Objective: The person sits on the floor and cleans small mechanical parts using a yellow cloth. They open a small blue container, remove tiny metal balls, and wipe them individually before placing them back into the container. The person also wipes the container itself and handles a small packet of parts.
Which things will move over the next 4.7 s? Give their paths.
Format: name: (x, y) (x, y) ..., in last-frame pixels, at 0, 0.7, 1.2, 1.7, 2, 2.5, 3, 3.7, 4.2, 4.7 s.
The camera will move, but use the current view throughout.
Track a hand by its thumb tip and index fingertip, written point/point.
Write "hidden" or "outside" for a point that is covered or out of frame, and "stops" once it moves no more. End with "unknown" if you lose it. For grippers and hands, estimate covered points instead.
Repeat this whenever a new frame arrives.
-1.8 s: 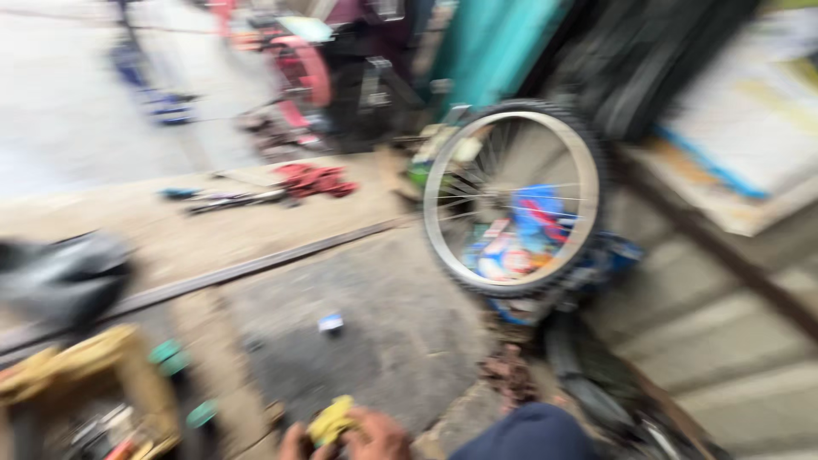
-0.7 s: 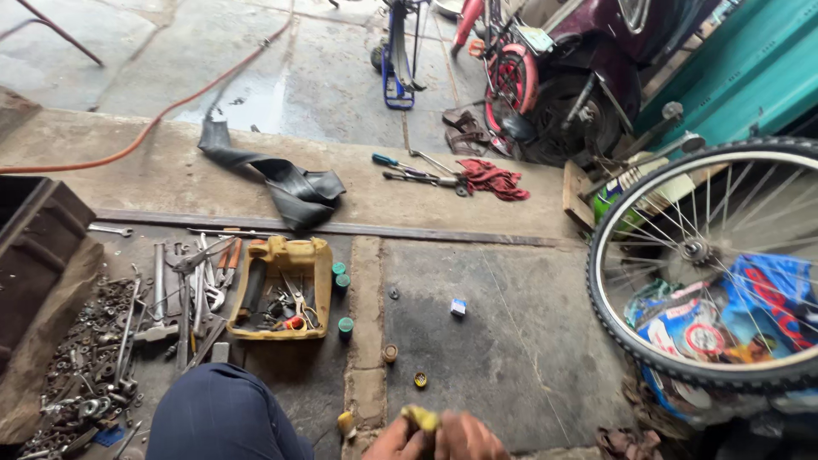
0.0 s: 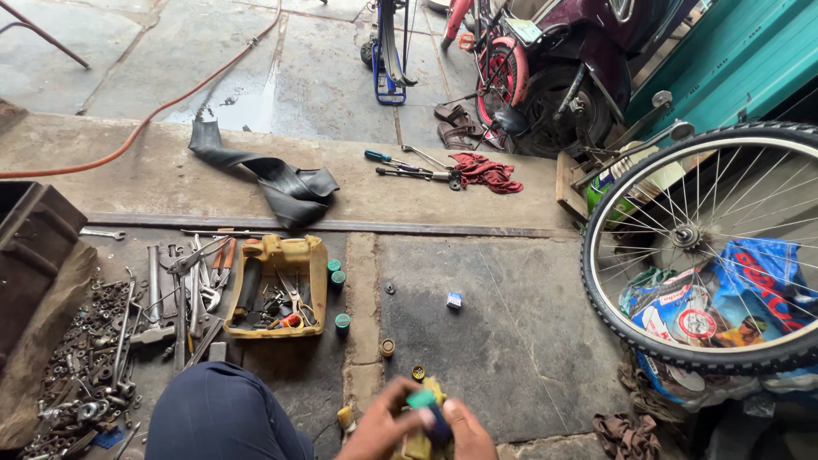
yellow cloth: (419, 437) (421, 426) (424, 430) (442, 426) outside (411, 405) (449, 358) (407, 384) (391, 422) (437, 365)
small blue container: (433, 420) (414, 447) (431, 439) (448, 431) (459, 426) (431, 407) (411, 393) (408, 407) (417, 402) (427, 396)
left hand: (427, 408)/(423, 386) outside/(431, 412) (431, 456)/(436, 414) (446, 427)/(446, 417) (451, 445)/(456, 426) (423, 382)/(427, 395) (411, 365)/(417, 381) (423, 392)/(410, 411) (423, 386)/(427, 400) (426, 389)/(421, 367)
right hand: (457, 397)/(440, 396) (431, 441)/(443, 426) (442, 453)/(443, 430) (453, 430)/(457, 418) (469, 412)/(458, 422) (419, 414)/(426, 395) (454, 380)/(452, 366) (420, 390)/(421, 382) (417, 396)/(418, 381) (441, 374)/(427, 372)

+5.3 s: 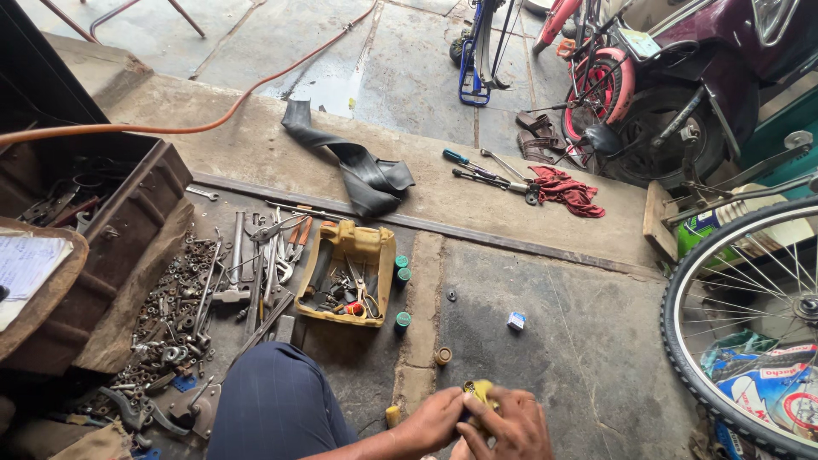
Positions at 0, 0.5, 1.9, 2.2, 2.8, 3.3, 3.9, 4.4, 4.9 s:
yellow cloth: (479, 394) (458, 447) (463, 420) (471, 429) (486, 447) (481, 393) (556, 428) stops
small blue container: hidden hidden hidden (473, 419) (477, 406) (463, 395) (452, 386) stops
green container lid: hidden hidden hidden hidden (488, 408) (477, 399) (465, 388) (490, 374) (521, 409)
left hand: (463, 395)/(467, 407) (469, 412)/(472, 427) (470, 395)/(469, 407) (466, 395)/(462, 393) (472, 394)/(477, 384) (454, 373)/(450, 374) (445, 357)/(451, 386) (439, 355)/(450, 388) (443, 348)/(458, 388)
right hand: (467, 429)/(470, 395) (458, 436)/(463, 419) (463, 409)/(468, 400) (473, 390)/(475, 387) (507, 381)/(498, 389) (473, 384)/(478, 381) (501, 386)/(505, 384) (481, 394)/(490, 371) (526, 413)/(519, 397)

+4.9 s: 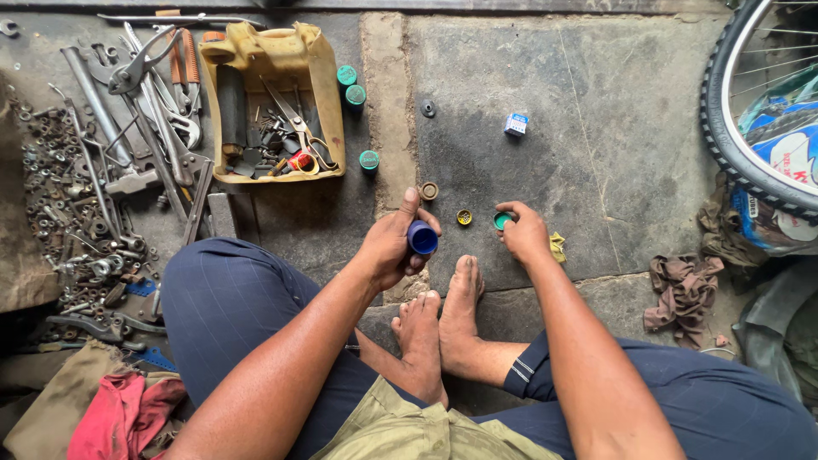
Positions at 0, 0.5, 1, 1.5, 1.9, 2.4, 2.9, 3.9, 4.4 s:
small blue container: (422, 238) (393, 223) (393, 212) stops
small blue and white box: (516, 124) (516, 124) (516, 124) (484, 128) (417, 190) (454, 222) (451, 216) (448, 224) (496, 143)
small printed packet: hidden hidden hidden hidden hidden hidden hidden (468, 220) (530, 217)
left hand: (407, 190)/(432, 232) (370, 197)/(391, 220) (363, 197)/(373, 204) (394, 195)/(391, 185) (412, 207)/(412, 177) (443, 237)/(452, 209) (442, 237)/(444, 210) (443, 243)/(444, 218) (513, 216)/(492, 165)
right hand: (509, 222)/(502, 206) (392, 236)/(399, 207) (457, 166)/(463, 156) (481, 147)/(489, 118) (422, 201)/(417, 173) (463, 228)/(470, 218) (475, 218)/(479, 210) (487, 218)/(485, 216) (552, 206)/(550, 212)

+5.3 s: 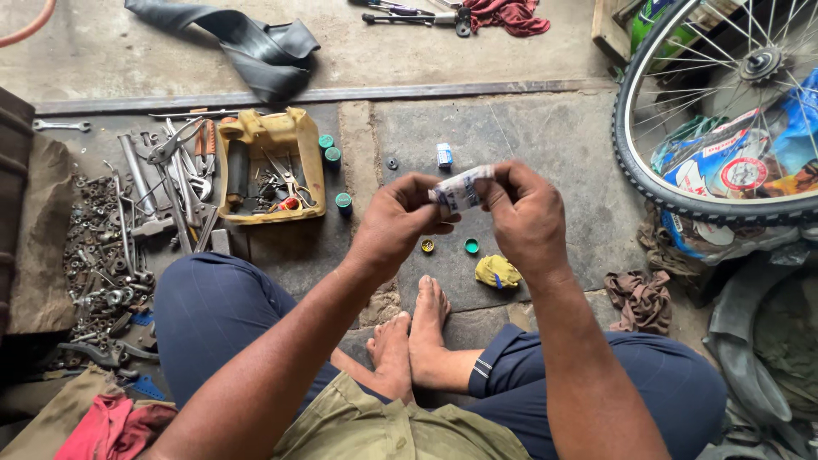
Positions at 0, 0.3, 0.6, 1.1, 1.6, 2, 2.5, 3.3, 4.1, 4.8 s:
small printed packet: (461, 190) (445, 163) (407, 186) (229, 162) (206, 168) (234, 169) (295, 190) (414, 237) (330, 224) (384, 249)
brass-handled scissors: (290, 181) (290, 181) (290, 181) (290, 181) (281, 174) (280, 158) (373, 179) (444, 253) (545, 252) (533, 244)
left hand: (445, 203)/(449, 189) (429, 184)/(434, 160) (415, 190)/(412, 187) (237, 164)/(235, 156) (198, 162)/(198, 158) (226, 164)/(232, 162) (293, 179)/(300, 178) (416, 226)/(419, 228) (330, 214)/(333, 210) (390, 256)/(383, 235)
right hand: (480, 178)/(479, 179) (468, 149)/(470, 151) (428, 182)/(430, 178) (315, 186)/(314, 181) (286, 188)/(295, 182) (286, 189)/(301, 173) (380, 220)/(380, 185) (430, 304)/(461, 260) (525, 277)/(560, 263) (430, 203)/(394, 197)

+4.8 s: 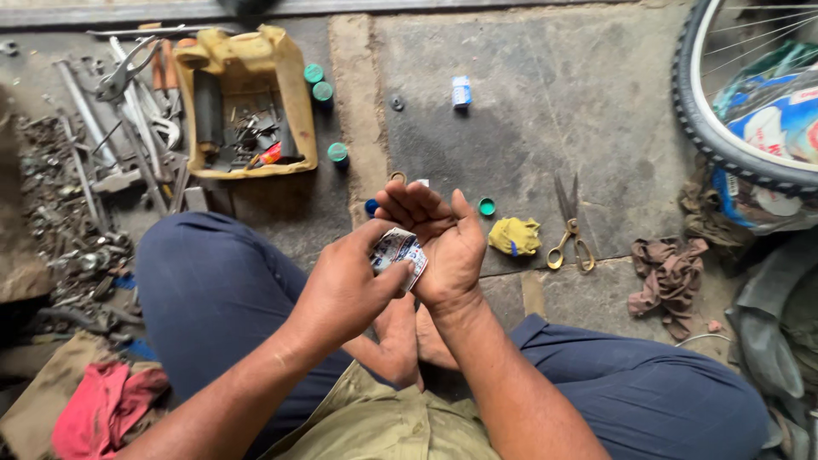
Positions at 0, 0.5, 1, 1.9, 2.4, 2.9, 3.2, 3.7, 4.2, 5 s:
small blue container: (372, 207) (372, 207) (372, 207) (372, 207) (372, 207) (372, 207) (374, 209) (422, 227) stops
small printed packet: (399, 254) (403, 257) (402, 255) (385, 257) (367, 250) (349, 208) (360, 214) (382, 225) (412, 239) (397, 236)
tiny metal balls: hidden hidden hidden (428, 240) (441, 229) (459, 196) (457, 204) (469, 207) hidden hidden
left hand: (407, 265)/(398, 234) (410, 263)/(399, 231) (407, 263)/(393, 242) (396, 269)/(394, 249) (379, 264)/(382, 243) (365, 212)/(361, 184) (374, 222)/(374, 193) (422, 234)/(415, 215) (439, 247)/(431, 215) (437, 249)/(427, 216)
right hand: (459, 190)/(413, 186) (449, 200)/(409, 194) (444, 196)/(406, 191) (492, 177)/(399, 161) (513, 173)/(420, 153) (504, 152)/(457, 145) (497, 157)/(450, 151) (513, 158)/(457, 148) (525, 166)/(452, 156) (457, 222)/(444, 187)

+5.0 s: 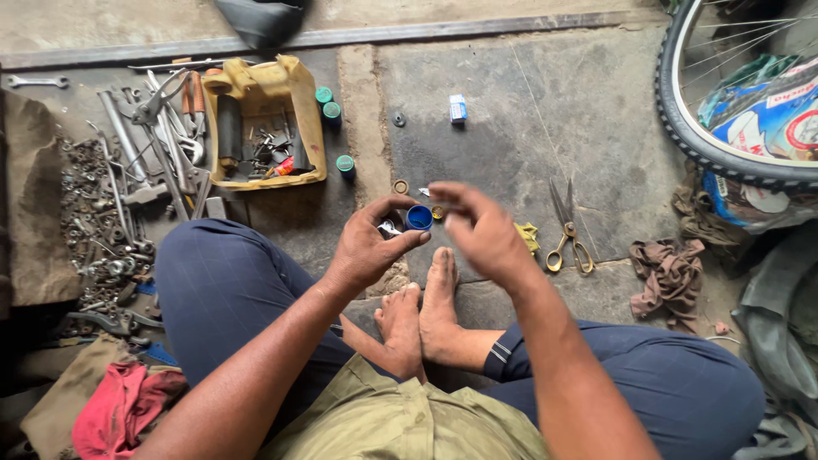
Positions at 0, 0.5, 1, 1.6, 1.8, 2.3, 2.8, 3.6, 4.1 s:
small blue container: (418, 218) (429, 228) (404, 240) (407, 237) (408, 237) (407, 234) (404, 232) (401, 235) (405, 220)
small printed packet: (389, 227) (388, 243) (380, 244) (387, 234) (390, 228) (400, 224) (413, 219) (410, 226) (365, 208)
left hand: (427, 238)/(417, 208) (397, 222)/(401, 217) (378, 245)/(379, 231) (386, 238)/(385, 217) (389, 234)/(385, 217) (395, 226)/(396, 215) (386, 235)/(398, 217) (393, 229)/(399, 215) (368, 207)/(372, 195)
right hand: (444, 211)/(431, 179) (415, 237)/(421, 206) (397, 251)/(393, 219) (390, 250)/(394, 217) (388, 250)/(393, 217) (385, 247)/(393, 212) (387, 245)/(394, 212) (389, 244)/(394, 214) (397, 235)/(404, 207)

